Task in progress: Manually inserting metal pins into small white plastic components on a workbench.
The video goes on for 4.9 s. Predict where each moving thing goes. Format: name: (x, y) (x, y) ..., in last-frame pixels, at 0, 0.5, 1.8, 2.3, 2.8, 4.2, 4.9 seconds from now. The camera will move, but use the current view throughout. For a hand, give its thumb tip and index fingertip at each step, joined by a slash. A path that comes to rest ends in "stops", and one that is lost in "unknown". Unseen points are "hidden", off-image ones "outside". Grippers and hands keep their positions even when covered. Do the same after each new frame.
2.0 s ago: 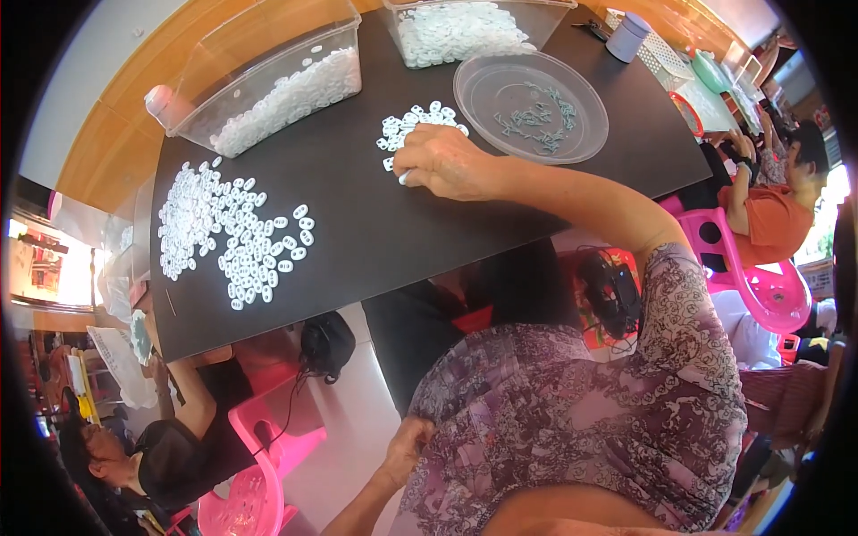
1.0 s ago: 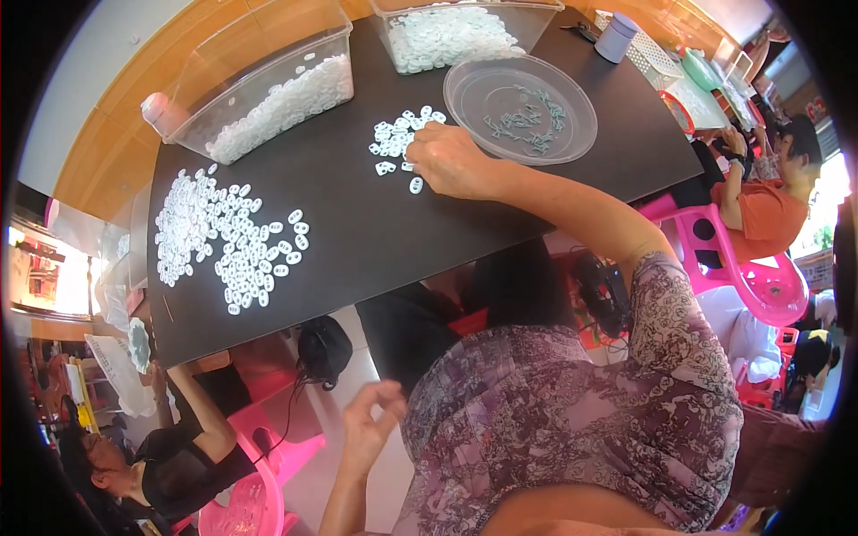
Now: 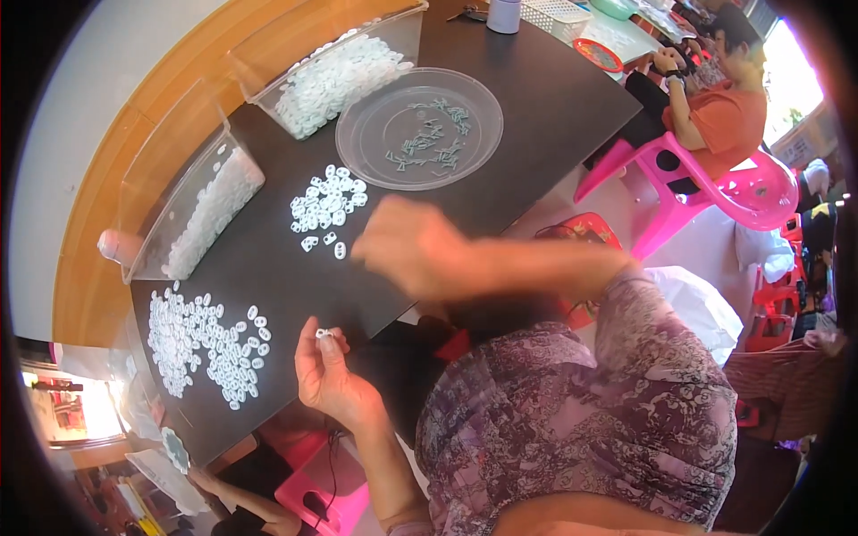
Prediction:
small white two-hole plastic insert: (323, 332) (342, 322) (344, 330) (349, 335) (350, 339) (329, 335) (336, 338)
white oval two-hole plastic cover: (341, 251) (341, 251) (341, 251) (341, 251) (341, 251) (345, 245) (338, 314)
small metal pin: hidden hidden (356, 317) (352, 329) (351, 334) (333, 327) (337, 330)
left hand: (326, 336)/(313, 322) (343, 319)/(340, 317) (344, 330)/(340, 321) (349, 335)/(349, 331) (351, 339)/(353, 333) (327, 336)/(327, 329) (335, 338)/(331, 328)
right hand: (378, 260)/(372, 253) (438, 166)/(439, 161) (364, 310)/(354, 303) (358, 324)/(352, 315) (357, 331)/(353, 326) (360, 239)/(349, 244) (337, 310)/(334, 307)

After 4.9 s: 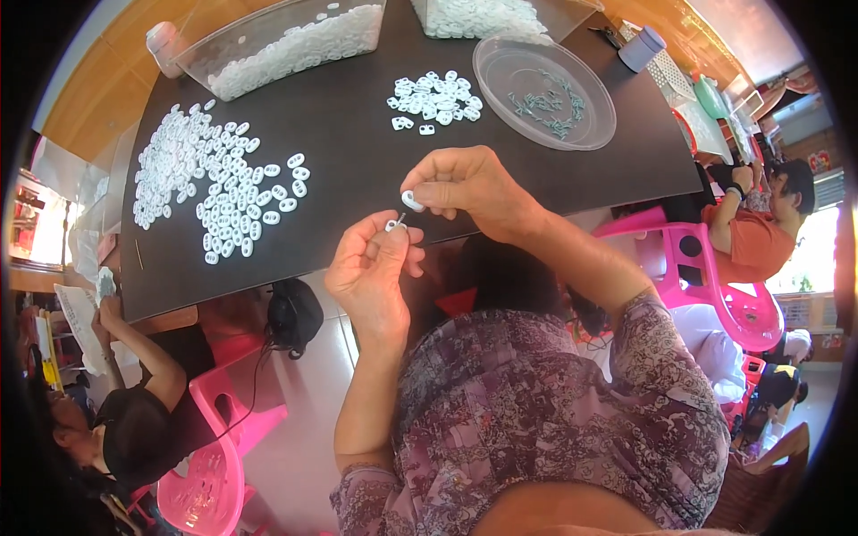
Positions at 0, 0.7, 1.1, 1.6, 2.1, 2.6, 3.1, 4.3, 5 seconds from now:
small white two-hole plastic insert: (394, 226) (393, 231) (391, 230) (394, 233) (397, 227) (406, 223) (408, 230) (410, 245) (406, 249)
white oval two-hole plastic cover: (413, 201) (400, 209) (396, 214) (395, 224) (397, 220) (407, 218) (409, 224) (410, 238) (408, 244)
left hand: (396, 225)/(393, 213) (398, 232)/(392, 220) (399, 233)/(393, 221) (401, 235)/(386, 211) (391, 220)/(386, 209) (397, 222)/(396, 210) (403, 231)/(398, 211) (396, 249)/(395, 232) (396, 258)/(390, 240)
right hand: (416, 196)/(409, 193) (410, 204)/(404, 199) (408, 210)/(402, 207) (409, 214)/(404, 219) (414, 233)/(401, 212) (419, 235)/(410, 213) (423, 236)/(415, 211) (417, 251)/(417, 232) (413, 251)/(414, 234)

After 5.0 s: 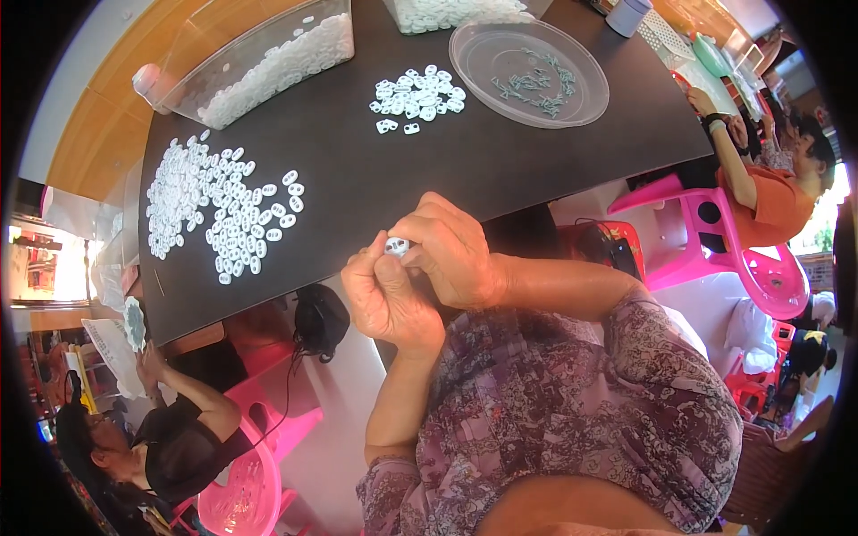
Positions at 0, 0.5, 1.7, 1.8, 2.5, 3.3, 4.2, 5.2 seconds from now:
small white two-hole plastic insert: (397, 251) (403, 223) hidden hidden hidden hidden hidden hidden
white oval two-hole plastic cover: (397, 245) (403, 220) hidden hidden hidden hidden hidden hidden
small white two-hole plastic insert: (412, 129) (412, 129) hidden hidden (414, 188) (413, 196) (402, 217) (393, 224)
left hand: (386, 260)/(382, 243) (389, 231)/(393, 217) (409, 166)/(416, 146) (409, 167)/(416, 146) (412, 193)/(406, 185) (410, 197)/(411, 195) (404, 216)/(405, 211) (397, 226)/(396, 217)
right hand: (406, 251)/(400, 235) (410, 225)/(411, 211) (505, 65)/(503, 62) (507, 77)/(503, 75) (504, 80)/(509, 81) (472, 141)/(465, 135) (419, 213)/(414, 200) (409, 215)/(408, 212)

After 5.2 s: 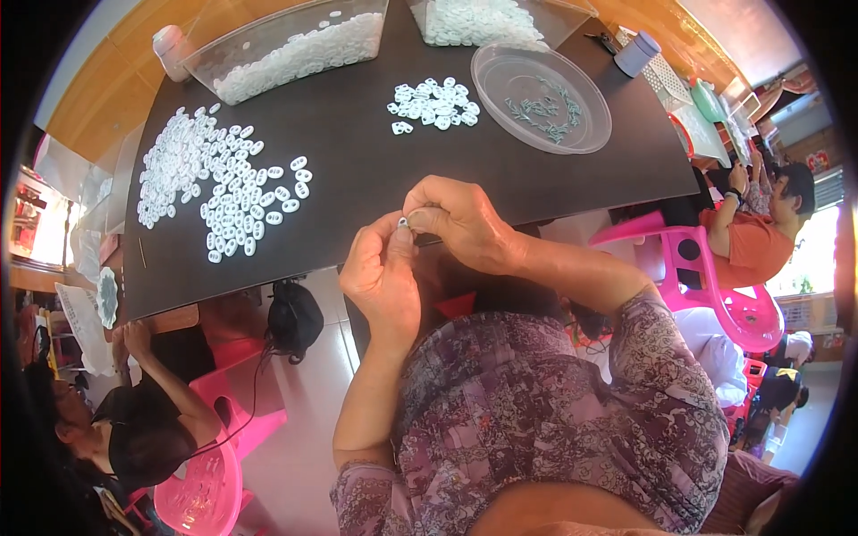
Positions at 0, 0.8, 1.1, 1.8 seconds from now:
small white two-hole plastic insert: (404, 222) (394, 220) (386, 206) (393, 204)
small metal pin: (408, 220) (399, 218) (395, 200) (401, 199)
left hand: (404, 226)/(404, 217) (396, 225)/(397, 218) (386, 207)/(388, 199) (391, 209)/(391, 198)
right hand: (417, 217)/(415, 214) (408, 215)/(409, 218) (429, 140)/(424, 134) (419, 117)/(416, 114)

